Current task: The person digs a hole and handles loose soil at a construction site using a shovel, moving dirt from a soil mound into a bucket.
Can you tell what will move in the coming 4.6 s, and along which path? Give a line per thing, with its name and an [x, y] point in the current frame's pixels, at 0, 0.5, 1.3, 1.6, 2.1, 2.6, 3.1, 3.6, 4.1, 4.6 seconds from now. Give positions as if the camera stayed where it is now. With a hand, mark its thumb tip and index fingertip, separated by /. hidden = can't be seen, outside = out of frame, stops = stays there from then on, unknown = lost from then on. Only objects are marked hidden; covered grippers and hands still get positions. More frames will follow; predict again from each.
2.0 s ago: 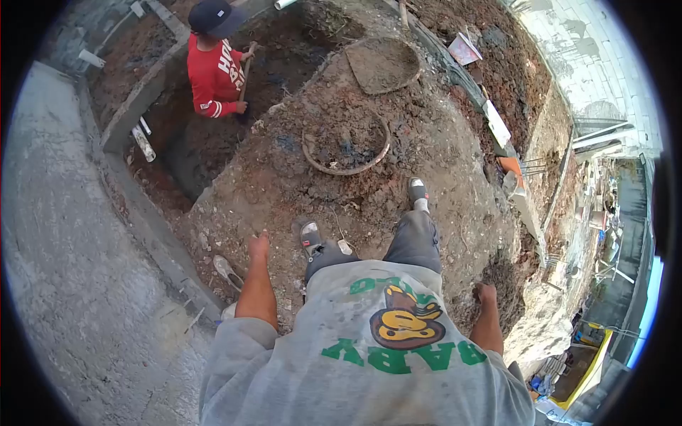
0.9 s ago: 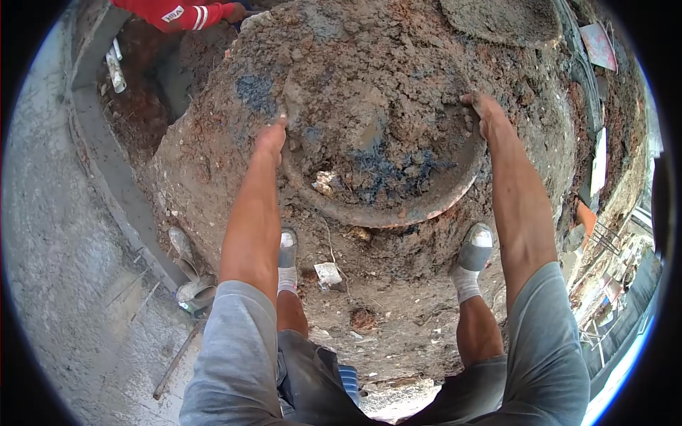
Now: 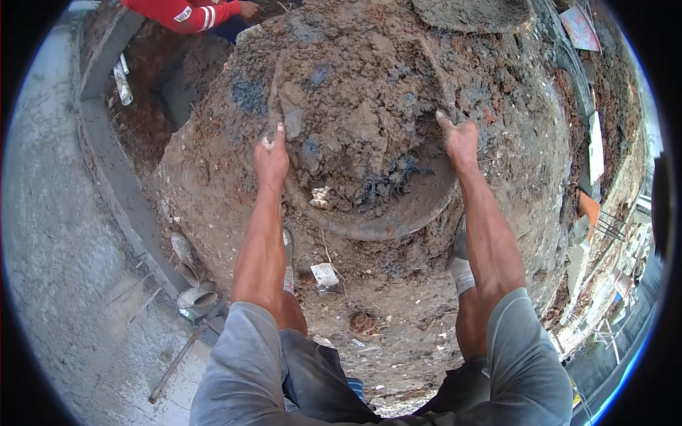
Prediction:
muddy orange scoop basket: [362, 138] [378, 172] [376, 248] [323, 326] [329, 354] [423, 392] outside [481, 383] stops
left hand: [281, 129]/[277, 139] [295, 171]/[293, 174] [263, 257]/[262, 248] [172, 367]/[184, 350] outside/[258, 421] outside/[454, 424] outside [504, 399]/[504, 391] [500, 391]/[503, 386] [501, 380]/[502, 376]
right hand: [439, 117]/[452, 133] [447, 196]/[452, 190] [446, 290]/[455, 270] outside/[400, 415] outside/[387, 411] outside outside outside/[454, 425] [468, 415]/[464, 413] [499, 391]/[499, 390]

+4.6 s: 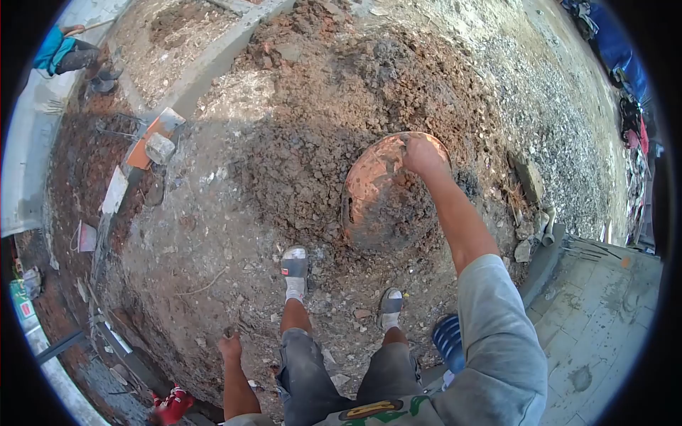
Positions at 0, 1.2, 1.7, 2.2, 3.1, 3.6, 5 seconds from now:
muddy orange scoop basket: [394, 190] [412, 286] [438, 341] [431, 297] [453, 324] [456, 337] [197, 370]
left hand: [234, 333]/[230, 333] [201, 341]/[197, 337] [216, 370]/[209, 366] [186, 349]/[187, 349] [206, 399]/[201, 393] outside outside
right hand: [408, 150]/[410, 144] [431, 338]/[430, 333] [467, 384]/[467, 379] [425, 283]/[428, 281] [482, 368]/[490, 359] [480, 385]/[488, 373] [175, 414]/[172, 408]

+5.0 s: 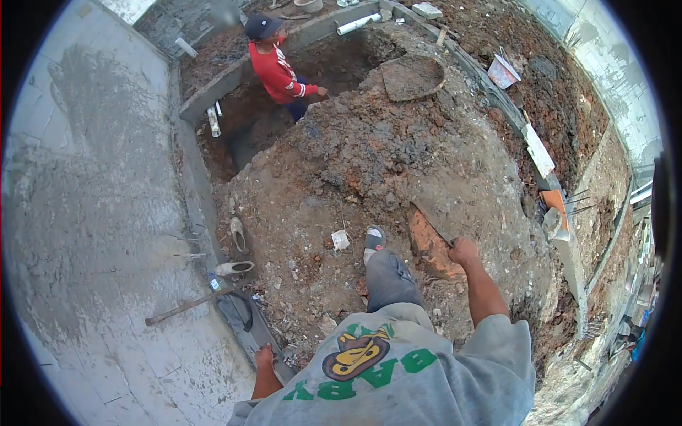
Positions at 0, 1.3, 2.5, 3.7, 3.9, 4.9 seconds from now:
muddy orange scoop basket: [435, 243] [354, 139] stops
left hand: [265, 341]/[266, 343] [248, 108]/[248, 110] [270, 141]/[266, 138] [250, 151]/[246, 155] [259, 145]/[255, 145] [255, 146]/[254, 150]
right hand: [454, 249]/[459, 246] [438, 251]/[443, 256] [325, 288]/[329, 297] [321, 297]/[324, 304] [324, 294]/[327, 301] [324, 287]/[328, 296]

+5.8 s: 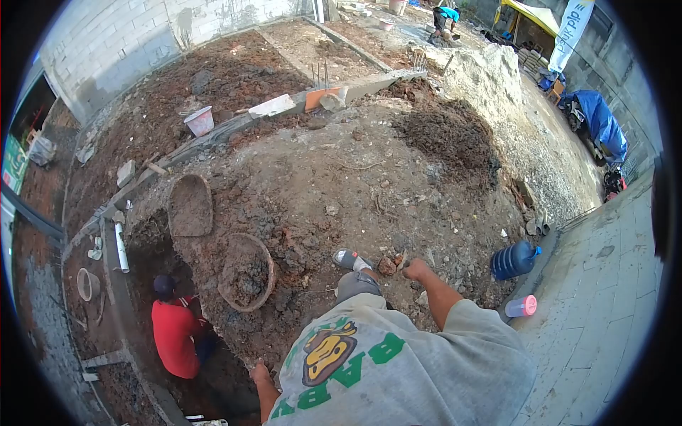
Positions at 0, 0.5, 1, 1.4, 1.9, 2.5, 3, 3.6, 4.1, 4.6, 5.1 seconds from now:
left hand: [256, 360]/[262, 361] [256, 359]/[263, 359] [260, 360]/[262, 362] [258, 359]/[263, 360] [261, 358]/[262, 363] [269, 369]/[270, 376] [267, 368]/[269, 377] [270, 370]/[273, 378] stops
right hand: [405, 271]/[412, 270] [404, 273]/[411, 271] [406, 273]/[410, 272] [406, 273]/[412, 272] [405, 273]/[411, 271] [403, 271]/[406, 273] [401, 270]/[400, 271] [397, 266]/[396, 266] [394, 271]/[393, 271] stops

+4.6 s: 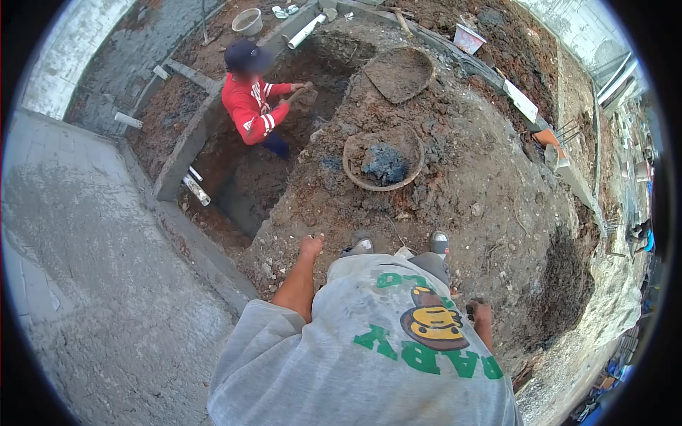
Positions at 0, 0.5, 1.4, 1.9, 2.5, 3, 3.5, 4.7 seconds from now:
right hand: [473, 303]/[471, 304] [473, 300]/[471, 300] [472, 296]/[471, 295] [472, 294]/[471, 293] [474, 293]/[472, 293] [472, 294]/[471, 293] [479, 296]/[478, 294] [481, 292]/[480, 290]

